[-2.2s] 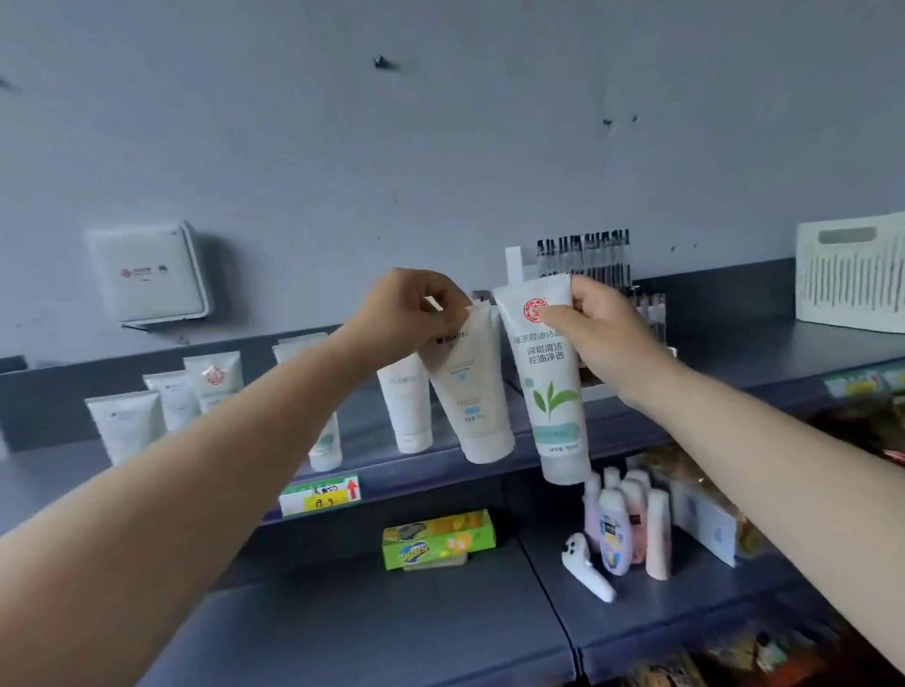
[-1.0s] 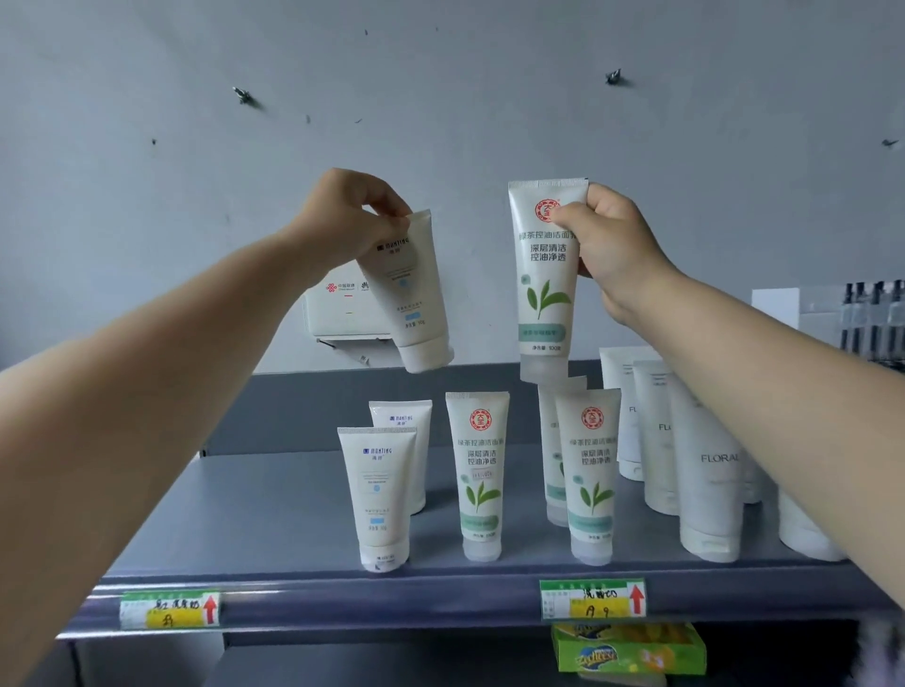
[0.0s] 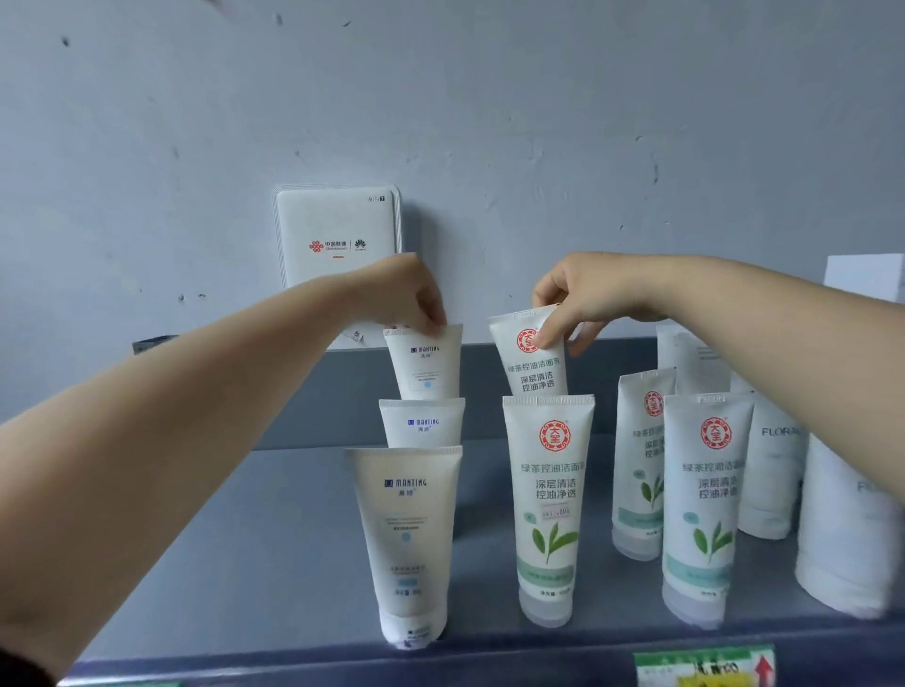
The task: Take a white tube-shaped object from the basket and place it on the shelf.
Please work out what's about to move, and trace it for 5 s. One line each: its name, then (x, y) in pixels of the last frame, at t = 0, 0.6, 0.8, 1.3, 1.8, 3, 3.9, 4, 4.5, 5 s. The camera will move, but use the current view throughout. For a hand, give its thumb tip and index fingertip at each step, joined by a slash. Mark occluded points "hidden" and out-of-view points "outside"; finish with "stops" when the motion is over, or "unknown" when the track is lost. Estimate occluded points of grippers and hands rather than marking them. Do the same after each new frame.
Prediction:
white tube with blue label: (426, 364) (423, 391) (422, 390) (432, 393) stops
white tube with green tea leaf: (532, 361) (507, 398) (511, 397) (536, 392) stops
left hand: (437, 332)/(443, 326) (438, 385)/(441, 386) (437, 383)/(442, 382) (444, 336)/(447, 334) (557, 315)/(557, 303) outside outside outside outside outside
right hand: (535, 347)/(545, 338) (530, 401)/(545, 382) (535, 397)/(548, 379) (539, 350)/(542, 343) (659, 305)/(643, 297) unknown

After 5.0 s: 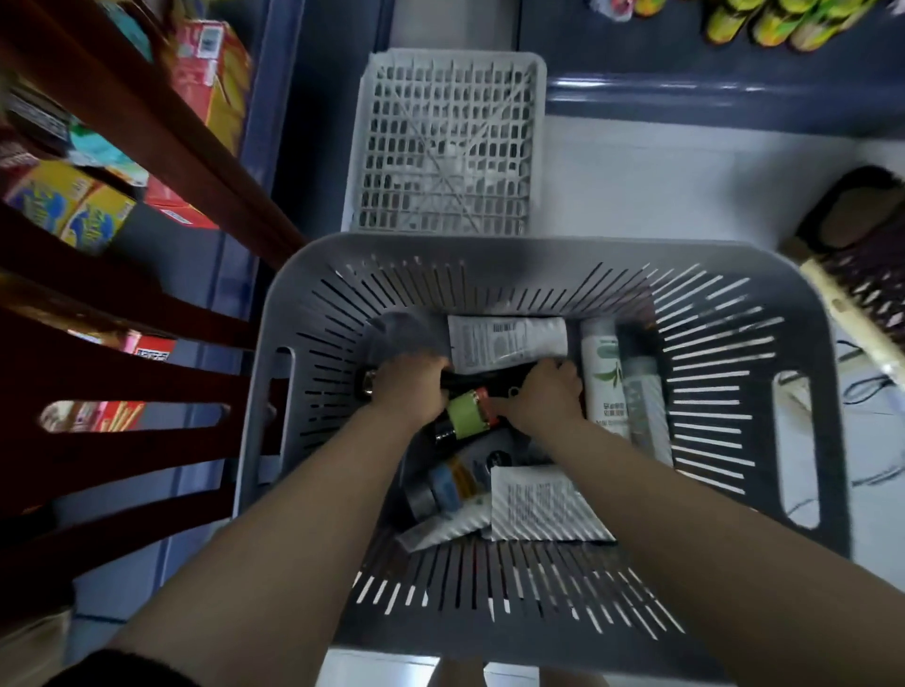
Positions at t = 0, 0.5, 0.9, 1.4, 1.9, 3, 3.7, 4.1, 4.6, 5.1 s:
black and green tube with purple band: (457, 382) (461, 398) (438, 399) (404, 445) hidden hidden hidden hidden hidden hidden
black and green tube with orange band: (481, 409) (473, 426) (453, 443) (498, 403) hidden hidden hidden hidden hidden hidden
left hand: (445, 388)/(448, 367) (446, 411)/(441, 395) (445, 403)/(447, 395) (393, 393)/(393, 391) unknown
right hand: (482, 399)/(543, 363) (480, 411)/(546, 368) (484, 415)/(496, 406) (492, 372)/(490, 378) unknown

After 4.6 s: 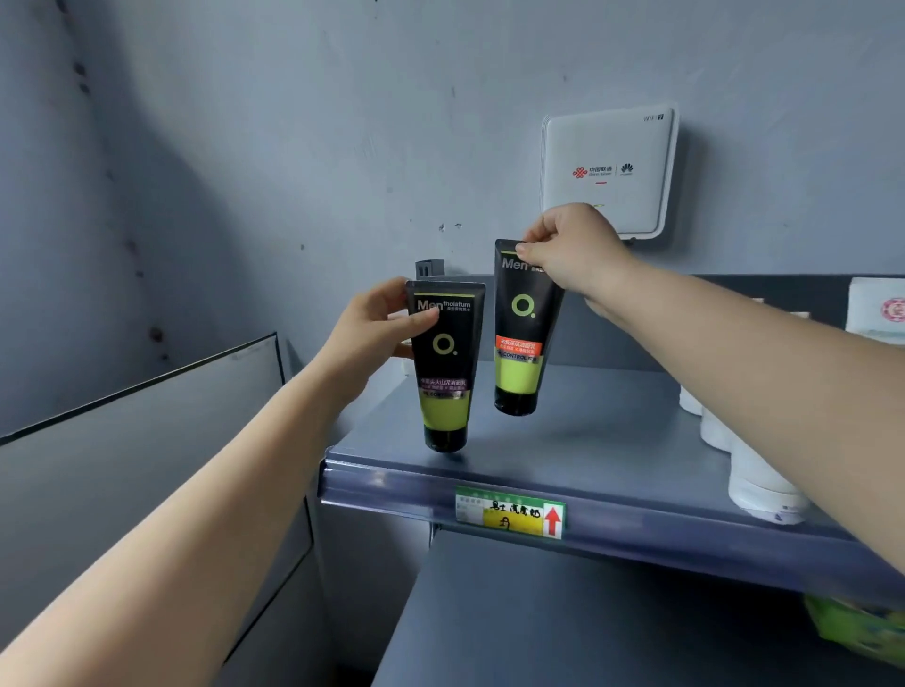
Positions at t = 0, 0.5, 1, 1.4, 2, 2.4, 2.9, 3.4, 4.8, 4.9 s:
black and green tube with orange band: (523, 326) (494, 338) (443, 290) (462, 317) stops
left hand: (435, 310)/(443, 295) (434, 323)/(439, 312) (395, 285)/(396, 299) (405, 271)/(411, 271) (710, 267)/(707, 234) outside unknown
right hand: (518, 247)/(524, 254) (477, 273)/(479, 271) (447, 293)/(447, 288) (476, 250)/(472, 246) (740, 278)/(746, 252) outside unknown

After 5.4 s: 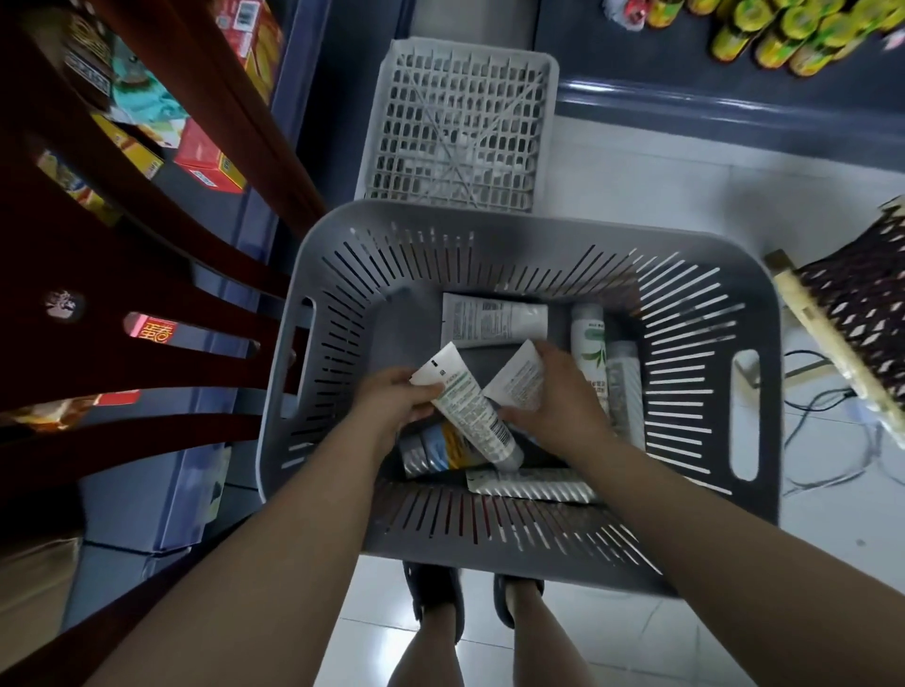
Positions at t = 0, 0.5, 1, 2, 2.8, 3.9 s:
white tube with seaweed picture: (470, 407) (469, 384) hidden hidden hidden hidden
white FLORAL tube: (520, 385) (550, 410) hidden hidden hidden hidden
left hand: (441, 394)/(434, 380) (457, 343)/(456, 338) unknown
right hand: (497, 406)/(534, 337) (545, 340)/(540, 335) unknown

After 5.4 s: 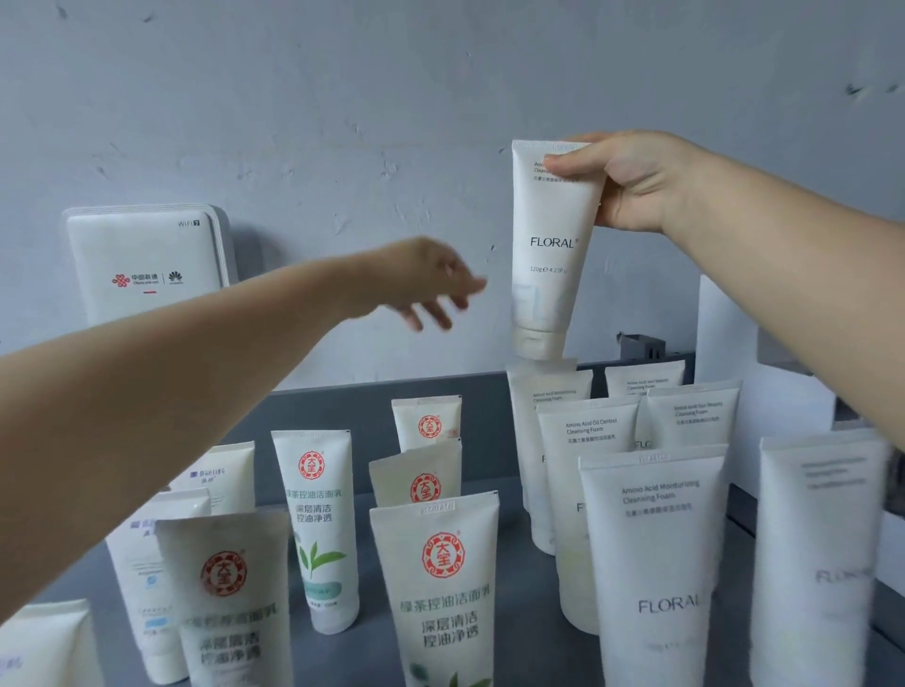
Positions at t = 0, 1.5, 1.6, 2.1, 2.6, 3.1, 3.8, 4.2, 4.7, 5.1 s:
white FLORAL tube: (552, 249) (638, 355) (636, 362) (639, 359) (635, 361) (635, 361) hidden hidden hidden hidden
left hand: (484, 282)/(473, 294) (591, 362)/(595, 362) (591, 370)/(593, 374) (601, 359)/(590, 364) (578, 272)/(571, 270) (573, 285)/(564, 240) outside/(867, 609) unknown
right hand: (539, 169)/(531, 151) (620, 353)/(608, 352) (619, 363)/(606, 363) (619, 355)/(605, 350) (639, 252)/(629, 256) (663, 309)/(648, 276) outside unknown

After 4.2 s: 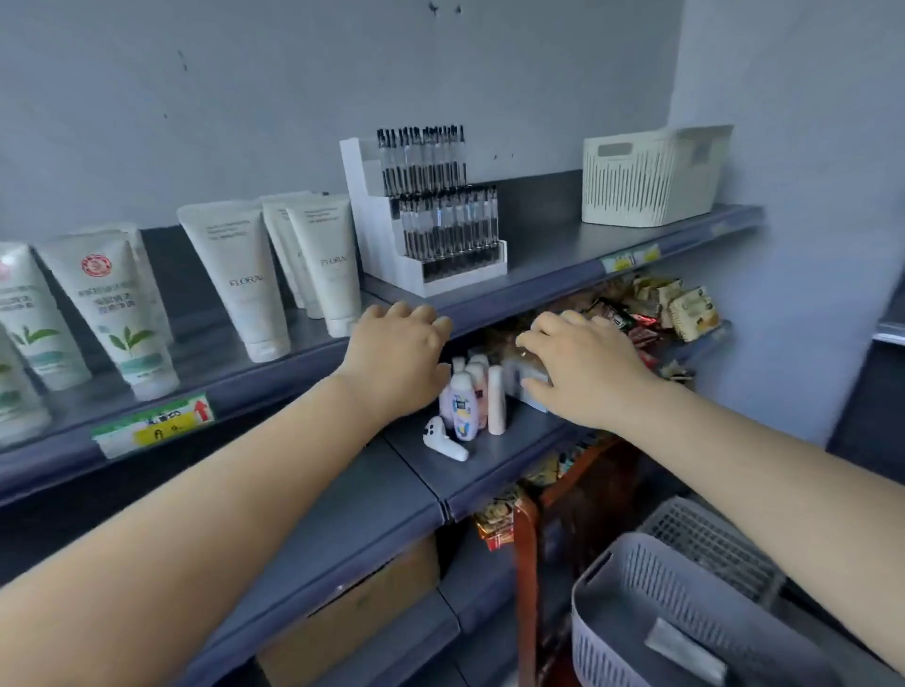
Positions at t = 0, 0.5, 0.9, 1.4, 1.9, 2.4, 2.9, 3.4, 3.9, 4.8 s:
Nivea Men tube: hidden outside outside outside outside (629, 665) (629, 644) (648, 614) (662, 490) (89, 348)
Nivea Men tube: hidden outside outside outside outside outside outside (699, 668) (718, 526) (284, 353)
left hand: (453, 355)/(445, 321) (635, 465)/(617, 437) (673, 539)/(663, 516) (666, 615)/(668, 608) outside (631, 668)/(628, 657) (627, 637)/(623, 627) (641, 614)/(641, 601) (643, 486)/(653, 471) (59, 302)/(42, 260)
right hand: (515, 371)/(511, 336) (703, 487)/(689, 452) (742, 564)/(737, 539) (742, 669)/(742, 653) outside outside outside (715, 677)/(717, 672) (704, 493)/(695, 490) (142, 233)/(232, 265)

